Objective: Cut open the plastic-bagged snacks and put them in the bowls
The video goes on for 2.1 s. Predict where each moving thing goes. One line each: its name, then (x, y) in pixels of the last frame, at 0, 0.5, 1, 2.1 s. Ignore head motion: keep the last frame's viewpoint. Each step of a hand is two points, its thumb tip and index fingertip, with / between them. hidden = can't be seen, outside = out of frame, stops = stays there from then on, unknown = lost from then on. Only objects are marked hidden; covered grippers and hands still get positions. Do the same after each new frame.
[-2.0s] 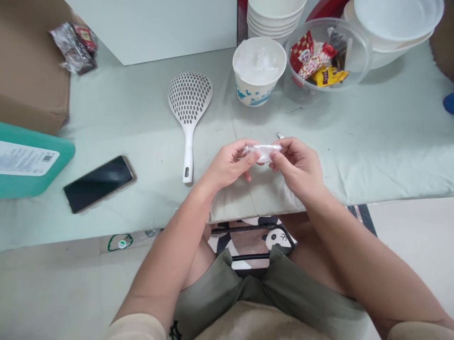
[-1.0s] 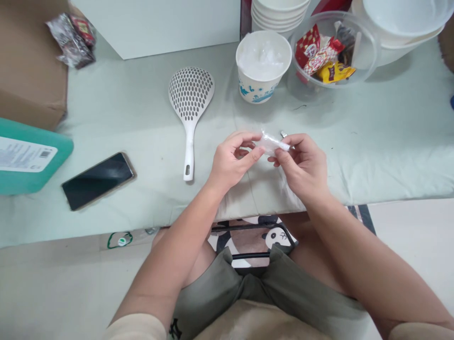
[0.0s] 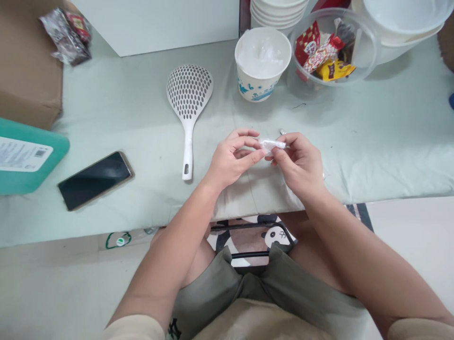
small clear plastic wrapper: (272, 145) (269, 145) (270, 148) (231, 136)
left hand: (269, 153)/(262, 151) (267, 151)/(255, 139) (273, 156)/(264, 150) (235, 129)/(222, 133)
right hand: (268, 147)/(273, 149) (267, 148)/(272, 149) (265, 148)/(266, 149) (269, 148)/(263, 149)

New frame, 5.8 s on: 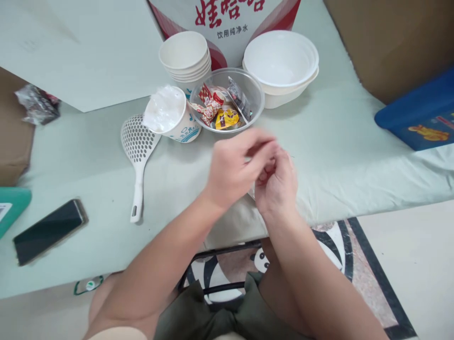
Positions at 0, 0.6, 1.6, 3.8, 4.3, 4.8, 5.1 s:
clear plastic bowl of snacks: (226, 102) (214, 106) (274, 126) (321, 14) stops
paper cup holding plastic wrappers: (172, 115) (172, 115) (172, 115) (172, 115) (174, 132) (279, 127) (320, 104)
left hand: (276, 143)/(275, 153) (188, 178)/(201, 165) (197, 180)/(207, 172) (325, 51)/(338, 81) (150, 132)/(166, 128) (248, 130)/(260, 140) (293, 106)/(301, 119)

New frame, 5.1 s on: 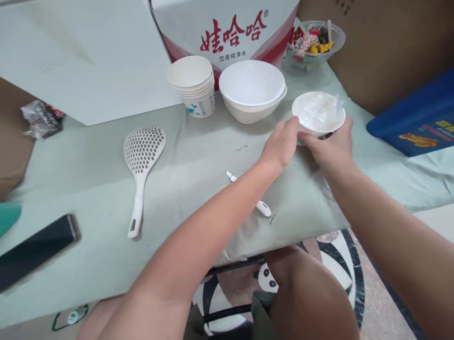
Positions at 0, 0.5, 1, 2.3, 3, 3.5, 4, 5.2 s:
paper cup holding plastic wrappers: (318, 115) (323, 64) (319, 56) stops
white slotted strainer spoon: (142, 168) (142, 168) (142, 168) (147, 175) (35, 166) (33, 108) (62, 129) (72, 146)
left hand: (294, 117)/(301, 129) (276, 113)/(289, 129) (189, 159)/(209, 160) (30, 214)/(40, 204) outside outside/(10, 197) outside/(4, 195) outside
right hand: (297, 136)/(329, 112) (303, 81)/(337, 63) unknown

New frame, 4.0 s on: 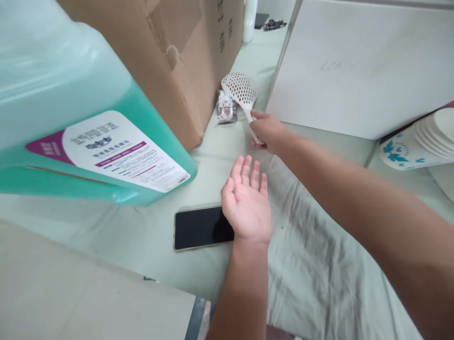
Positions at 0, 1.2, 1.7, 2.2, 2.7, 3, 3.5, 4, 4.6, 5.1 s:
white slotted strainer spoon: (244, 101) (249, 121) (269, 148) (318, 176) (322, 174) stops
round white plastic bowl: (448, 175) (448, 175) (448, 175) (448, 175) (448, 175) (448, 175) outside outside outside outside
left hand: (228, 176)/(241, 156) (224, 182)/(235, 180) (230, 185)/(242, 187) (353, 207)/(355, 218) (428, 234)/(420, 236) outside outside outside outside (445, 154)/outside
right hand: (252, 124)/(248, 113) (261, 154)/(255, 136) (286, 200)/(283, 172) (325, 234)/(310, 207) outside/(453, 287) outside outside outside outside outside

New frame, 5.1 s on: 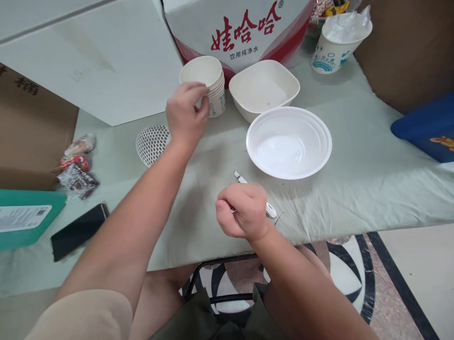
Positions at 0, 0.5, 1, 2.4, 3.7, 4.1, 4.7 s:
paper cup with blue leaf print: (201, 74) (203, 70) (197, 88) (217, 131) stops
dark brown and silver snack packet: (78, 181) (78, 181) (78, 181) (78, 181) (124, 180) (153, 181) (204, 183)
left hand: (209, 105)/(212, 93) (200, 92)/(203, 84) (198, 116)/(202, 119) (103, 192)/(119, 192) (65, 203)/(74, 214) unknown
right hand: (219, 200)/(224, 213) (218, 193)/(225, 208) (222, 186)/(229, 203) (158, 216)/(155, 216) (97, 188)/(110, 190) unknown

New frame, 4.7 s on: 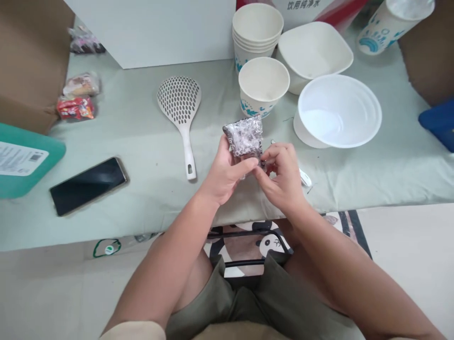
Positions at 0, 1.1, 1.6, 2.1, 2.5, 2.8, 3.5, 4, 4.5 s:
dark brown and silver snack packet: (245, 141) (222, 133) (238, 147) (241, 142) (234, 141) (230, 141) (215, 130) (220, 131) (229, 130)
white utility knife: (303, 177) (264, 159) (259, 162) (254, 166) (247, 161) (244, 162) (235, 163) (245, 148) (248, 145)
left hand: (261, 157)/(245, 136) (236, 162)/(221, 121) (250, 163)/(235, 141) (250, 164)/(235, 134) (236, 135)/(230, 131) (227, 134)/(222, 129) (208, 123)/(208, 118) (218, 127)/(215, 117) (237, 159)/(228, 122)
right hand: (256, 166)/(261, 161) (245, 168)/(251, 159) unknown

